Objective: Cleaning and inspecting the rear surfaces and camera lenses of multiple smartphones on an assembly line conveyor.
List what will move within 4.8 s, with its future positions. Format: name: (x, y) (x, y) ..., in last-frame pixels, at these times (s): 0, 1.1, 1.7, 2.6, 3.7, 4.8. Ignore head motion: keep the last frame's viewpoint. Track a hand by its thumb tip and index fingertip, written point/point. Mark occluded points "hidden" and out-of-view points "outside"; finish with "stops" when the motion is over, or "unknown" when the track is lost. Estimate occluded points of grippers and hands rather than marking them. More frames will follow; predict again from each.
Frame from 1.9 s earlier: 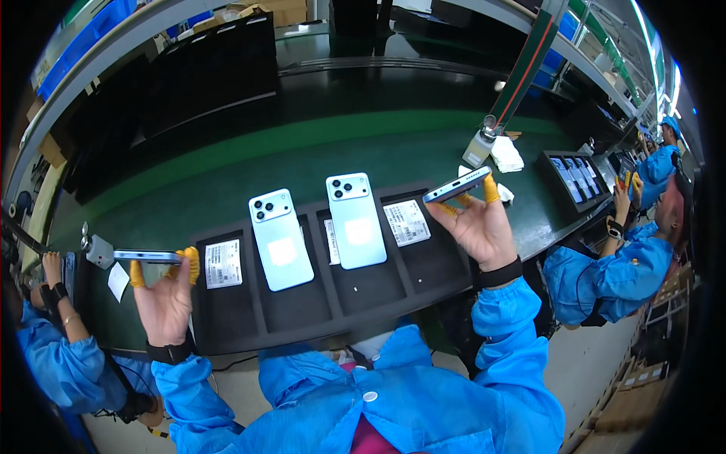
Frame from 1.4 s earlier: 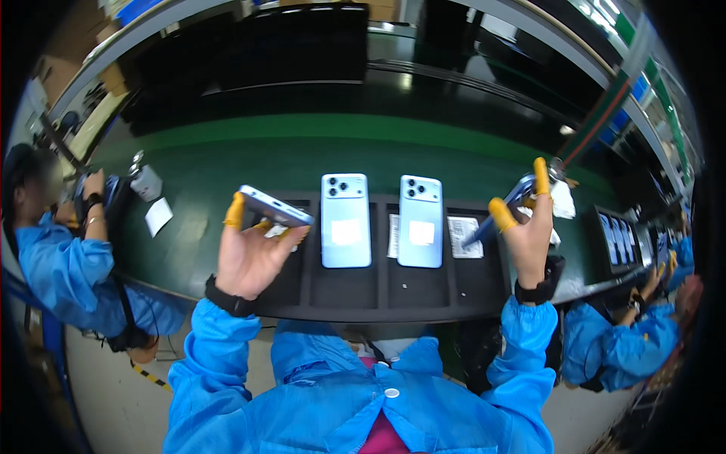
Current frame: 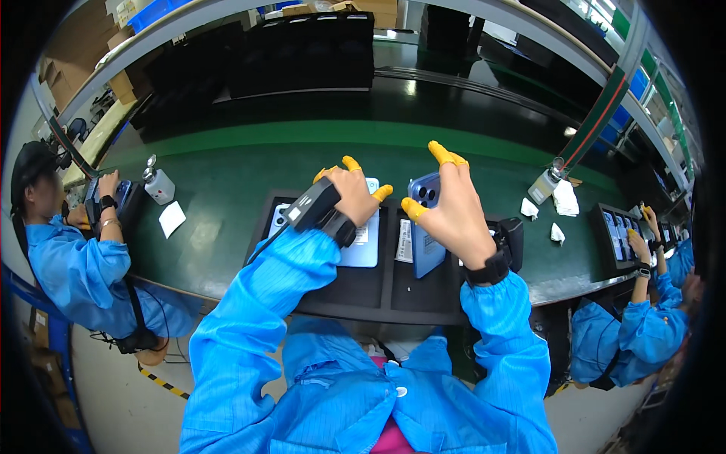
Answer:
light blue smartphone: (276, 225) (276, 225) (276, 225) (276, 225) (276, 225) (306, 166)
light blue smartphone: (360, 225) (359, 231) (366, 224) (331, 171) (356, 227) (356, 178)
light blue smartphone: (425, 227) (455, 222) (459, 216) (487, 192) (435, 245) (412, 180)
light blue smartphone: hidden (482, 270) (482, 270) (482, 270) (482, 270) (462, 183)
black foam four-slot tray: (383, 259) (383, 259) (383, 259) (383, 259) (383, 259) (386, 174)
left hand: (383, 192)/(345, 171) (355, 173)/(361, 177) (378, 222)/(367, 156) (289, 154)/(326, 173) (368, 194)/(343, 161) (283, 170)/(281, 148)
right hand: (414, 201)/(439, 153) (465, 187)/(466, 167) (451, 238)/(480, 153) (503, 172)/(476, 179) (429, 208)/(452, 183) (489, 180)/(496, 176)

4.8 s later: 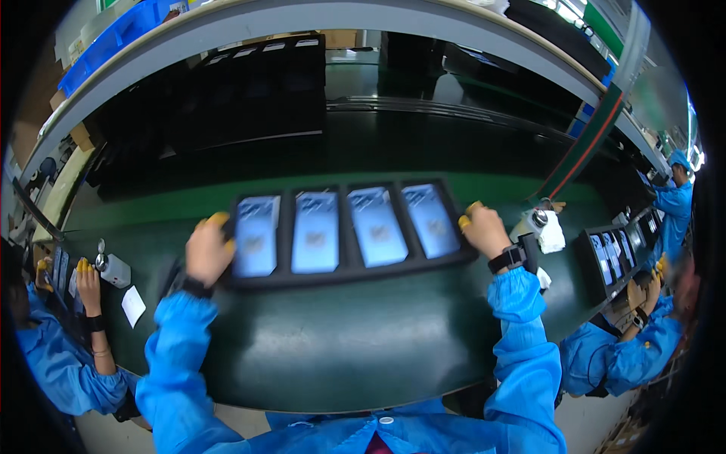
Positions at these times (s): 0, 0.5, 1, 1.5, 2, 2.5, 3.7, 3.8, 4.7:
light blue smartphone: (256, 236) (438, 140) (438, 140) (438, 140) (438, 140) (438, 140) hidden hidden hidden
light blue smartphone: (315, 232) (466, 139) (466, 139) (466, 139) (466, 139) (466, 139) hidden hidden hidden
light blue smartphone: (377, 227) (494, 140) (494, 140) (494, 140) (494, 140) (494, 140) hidden hidden hidden
light blue smartphone: (431, 220) (511, 141) (511, 141) (511, 141) (511, 141) hidden hidden hidden hidden
black foam four-slot tray: (346, 230) (478, 144) stops
black foam four-slot tray: (244, 91) (243, 98) (256, 117) (317, 302) (347, 325) (344, 349) (346, 337) stops
light blue smartphone: hidden hidden (205, 111) (227, 269) (248, 305) (225, 358) (236, 354) (237, 354) (249, 340)
light blue smartphone: hidden (218, 98) (222, 114) (277, 270) (307, 302) (306, 333) (308, 333) (310, 333) (315, 331)
light blue smartphone: hidden (254, 89) (255, 112) (335, 283) (377, 316) (393, 331) (389, 331) (390, 331) (388, 325)
light blue smartphone: hidden (297, 83) (296, 117) (423, 322) (450, 342) (465, 366) (461, 353) (463, 353) (454, 331)
left hand: (232, 243)/(227, 218) (278, 113)/(282, 86) (250, 166)/(258, 151) (377, 372)/(401, 343) (212, 285)/(197, 274) (195, 341)/(178, 330) (202, 342)/(188, 340) (201, 342)/(188, 340) (256, 300)/(249, 291)
right hand: (462, 225)/(470, 218) (491, 269)/(494, 245) (502, 297)/(503, 277) (476, 323)/(478, 305) (467, 321)/(481, 310) (496, 315)/(507, 298) (491, 310)/(501, 293) (491, 310)/(501, 293) (439, 280)/(445, 271)

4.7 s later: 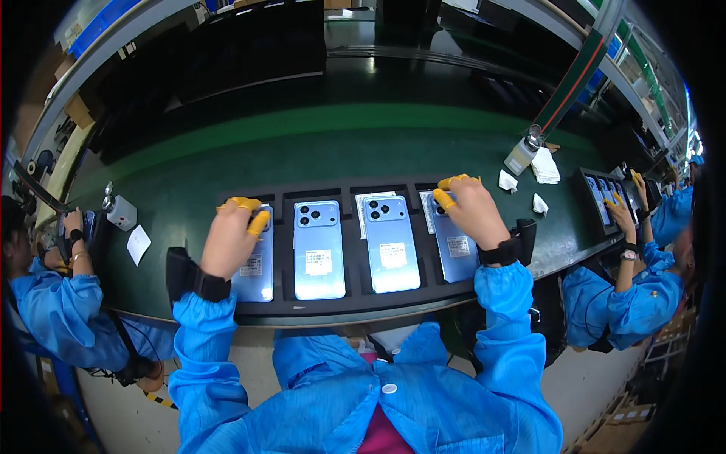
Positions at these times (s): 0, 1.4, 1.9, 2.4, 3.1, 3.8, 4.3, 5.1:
light blue smartphone: (253, 253) (244, 218) stops
light blue smartphone: (319, 250) (321, 214) (317, 205) stops
light blue smartphone: (390, 244) (380, 202) (387, 201) stops
light blue smartphone: (455, 236) (450, 202) stops
clear plastic protective film: hidden hidden hidden hidden (374, 208) (335, 167) (311, 209) (228, 215)
left hand: (261, 218)/(255, 211) (340, 178)/(318, 159) (365, 188)/(361, 158) (442, 298)/(450, 254) (368, 309)/(376, 277) (387, 301)/(387, 252) (326, 329)/(325, 294) (306, 365)/(311, 321)
right hand: (438, 197)/(444, 190) (358, 173)/(370, 145) (447, 247)/(449, 234) (473, 198)/(475, 192) (376, 245)/(373, 232) (337, 180)/(338, 160) (318, 239)/(319, 229) (254, 268)/(253, 242)

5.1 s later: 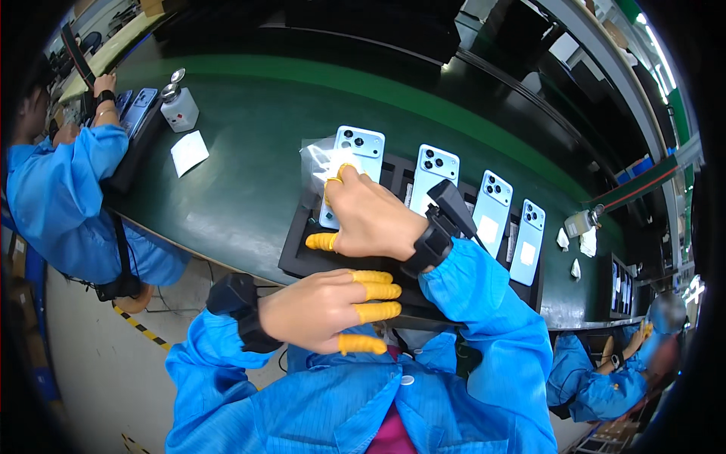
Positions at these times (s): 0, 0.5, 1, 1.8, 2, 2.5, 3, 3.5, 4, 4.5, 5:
clear plastic protective film: (324, 162) (331, 159) (647, 365) hidden hidden hidden hidden hidden hidden hidden hidden
small white cleaning wipe: (575, 269) (575, 269) (575, 269) (575, 269) (572, 268) (572, 237) (595, 218) (589, 218) (530, 212) (525, 212) (525, 229)
left hand: (374, 353)/(399, 309) (349, 279)/(347, 225) (343, 268)/(334, 217) (350, 309)/(351, 265) (349, 304)/(347, 269) (345, 309)/(342, 278) (222, 9)/outside (484, 254)/(504, 226) (485, 305)/(501, 282) stops
right hand: (332, 230)/(342, 202) (357, 180)/(361, 170) (628, 363)/(638, 365) (580, 320)/(587, 316) (564, 270)/(570, 256) (582, 243)/(572, 232) (595, 226)/(596, 217) (590, 230)/(589, 221) (527, 240)/(528, 221) (523, 243)/(523, 223) (528, 263)/(525, 247)

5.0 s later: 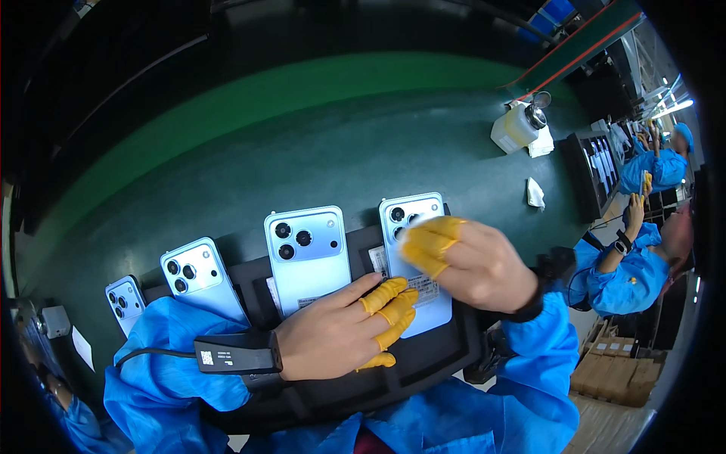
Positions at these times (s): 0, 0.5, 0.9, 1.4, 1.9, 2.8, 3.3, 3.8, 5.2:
small white cleaning wipe: (408, 234) (437, 234) (409, 237) (430, 244) (454, 240) (471, 189) (456, 190) (475, 196) (480, 197)
right hand: (439, 273)/(422, 256) (456, 269)/(436, 248) (438, 272)/(417, 248) (448, 277)/(432, 257) (473, 262)/(463, 247) (497, 215)/(493, 206) (486, 209)/(480, 199) (490, 204)/(478, 191) (511, 223)/(500, 209)

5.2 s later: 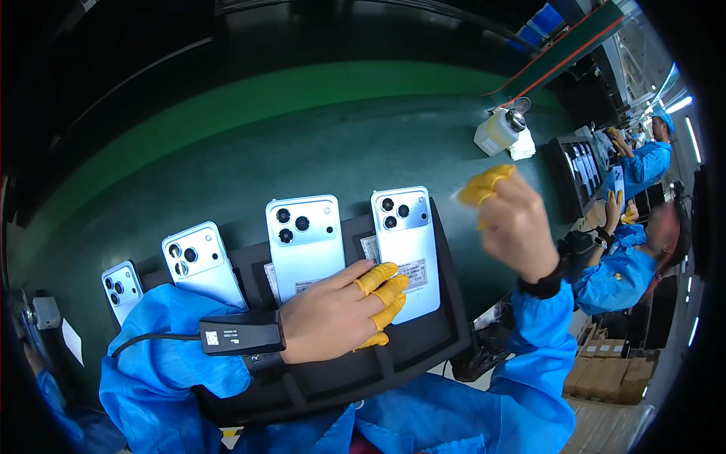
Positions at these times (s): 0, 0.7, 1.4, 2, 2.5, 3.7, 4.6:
small white cleaning wipe: (462, 195) (390, 200) (440, 227) (471, 208) (291, 228) (348, 255) (351, 252)
left hand: (381, 337)/(396, 301) (376, 340)/(392, 301) (376, 337)/(391, 299) (377, 334)/(396, 296) (314, 365)/(327, 324) (299, 355)/(323, 332) (302, 349)/(325, 328)
right hand: (492, 217)/(480, 204) (418, 215)/(417, 213) (459, 242)/(446, 230) (486, 216)/(481, 212) (311, 229)/(299, 221) (369, 273)/(356, 258) (382, 266)/(364, 259)

